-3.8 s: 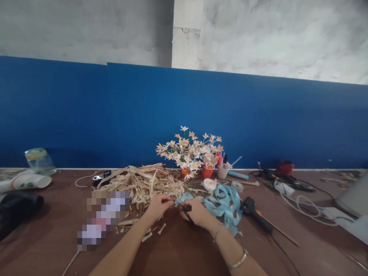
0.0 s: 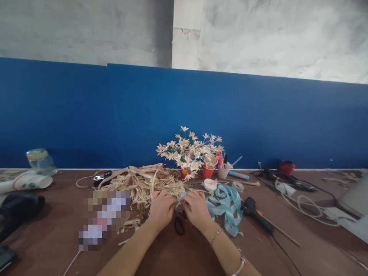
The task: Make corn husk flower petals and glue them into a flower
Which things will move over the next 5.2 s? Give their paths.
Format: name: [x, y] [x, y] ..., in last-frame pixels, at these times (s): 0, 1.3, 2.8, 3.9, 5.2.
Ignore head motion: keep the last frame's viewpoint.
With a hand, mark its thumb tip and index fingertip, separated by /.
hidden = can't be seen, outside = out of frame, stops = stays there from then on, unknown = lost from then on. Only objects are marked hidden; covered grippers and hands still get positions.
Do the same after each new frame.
light blue ribbon: [223, 205] [223, 204] [224, 205] [214, 206] [210, 209]
small corn husk flower: hidden hidden [178, 192] [206, 182] [201, 188]
left hand: [176, 202]/[178, 206] [176, 201]/[178, 201] [178, 203]/[181, 202] [173, 201]/[178, 197] [175, 202]/[180, 198]
right hand: [182, 200]/[181, 204] [188, 197]/[186, 198] [182, 198]/[182, 201] [210, 182]/[209, 181] [206, 189]/[204, 190]

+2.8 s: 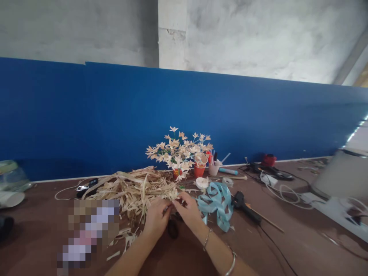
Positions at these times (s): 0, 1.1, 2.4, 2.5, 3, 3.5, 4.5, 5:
light blue ribbon: [216, 202] [207, 204] [203, 207] [203, 207] [217, 199] [217, 197] [214, 202] [214, 202]
small corn husk flower: [171, 194] [198, 180] [193, 188] [193, 188] [172, 194] [164, 195] [166, 191] [166, 192]
left hand: [171, 205]/[174, 204] [166, 204]/[171, 199] [168, 204]/[173, 200] [169, 204]/[173, 201] [170, 203]/[170, 205] [162, 199]/[161, 200] [162, 196]/[164, 198] [163, 197]/[165, 199]
right hand: [175, 200]/[175, 203] [202, 181]/[202, 180] [199, 188]/[196, 189] [198, 187]/[196, 189] [185, 191]/[180, 190] [193, 192]/[192, 194] [167, 205]/[168, 205] [167, 207]/[168, 210]

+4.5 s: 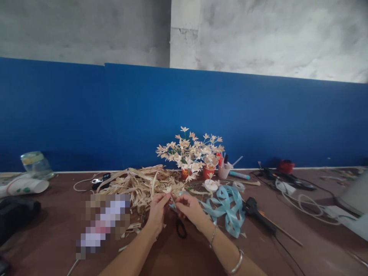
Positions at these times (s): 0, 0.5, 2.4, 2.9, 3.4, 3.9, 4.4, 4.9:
left hand: [171, 194]/[172, 197] [172, 195]/[173, 198] [174, 196]/[175, 198] [174, 197]/[175, 197] [175, 197]/[175, 201] [175, 197]/[174, 202] stops
right hand: [176, 204]/[176, 204] [175, 206]/[176, 209] [176, 207]/[175, 206] [178, 208]/[174, 206] [177, 207]/[174, 208] [177, 208]/[173, 210] [177, 208]/[176, 212] [176, 207]/[175, 213]

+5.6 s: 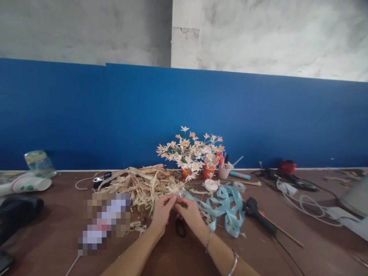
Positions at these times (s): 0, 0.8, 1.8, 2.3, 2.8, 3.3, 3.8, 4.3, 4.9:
light blue ribbon: [225, 205] [225, 206] [222, 206] [215, 211] [226, 204] stops
black hot glue gun: [256, 212] [256, 212] [234, 201] [223, 195] [189, 204] stops
left hand: [176, 196]/[178, 198] [174, 195]/[175, 196] [177, 197]/[177, 199] [177, 198]/[176, 203] [176, 199]/[175, 203] [176, 199]/[175, 205] [174, 198]/[174, 204] [159, 194]/[159, 197] [154, 189]/[154, 192]
right hand: [175, 204]/[173, 206] [181, 208]/[176, 197] unknown

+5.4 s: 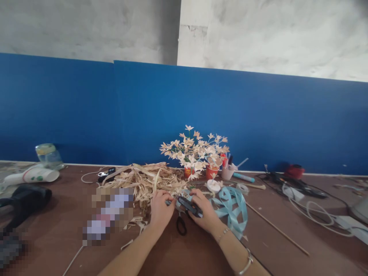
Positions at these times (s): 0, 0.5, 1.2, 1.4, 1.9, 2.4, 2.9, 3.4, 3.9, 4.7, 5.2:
black hot glue gun: [190, 206] [191, 206] [190, 206] [190, 207] [191, 206] [190, 207] [190, 205] [189, 207] [191, 205] [190, 206] [200, 200]
right hand: [193, 210]/[192, 209] [193, 209]/[193, 209] [192, 209]/[193, 209] [192, 210]/[193, 209] [192, 210]/[193, 209] [192, 210]/[193, 209] [193, 209]/[193, 209] [192, 210]/[193, 209] [192, 209]/[193, 209] [192, 210]/[193, 209] [194, 205]/[193, 196]

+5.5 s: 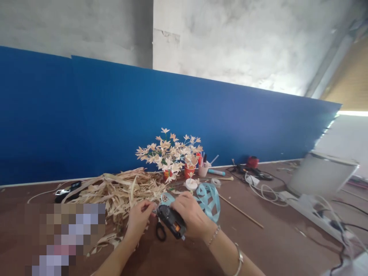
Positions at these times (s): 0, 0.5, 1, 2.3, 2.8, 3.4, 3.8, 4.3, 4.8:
light blue ribbon: [206, 199] [198, 205] [196, 205] [200, 202] stops
black hot glue gun: [171, 221] [230, 197] [224, 196] [229, 205] stops
long pale green corn husk strip: hidden [217, 202] [222, 222] stops
left hand: [154, 203]/[155, 207] [155, 202]/[155, 205] [155, 203]/[154, 206] [148, 197]/[148, 200] [148, 196]/[147, 201] [151, 198]/[151, 203] [152, 198]/[152, 203] [153, 201]/[153, 204] [154, 202]/[155, 207]
right hand: [175, 220]/[173, 214] [231, 203]/[233, 199] [226, 206]/[224, 200] [165, 192]/[162, 193] [164, 194]/[161, 194] [156, 203]/[152, 200] [161, 200]/[156, 200] [155, 197]/[156, 202] [156, 198]/[157, 202]

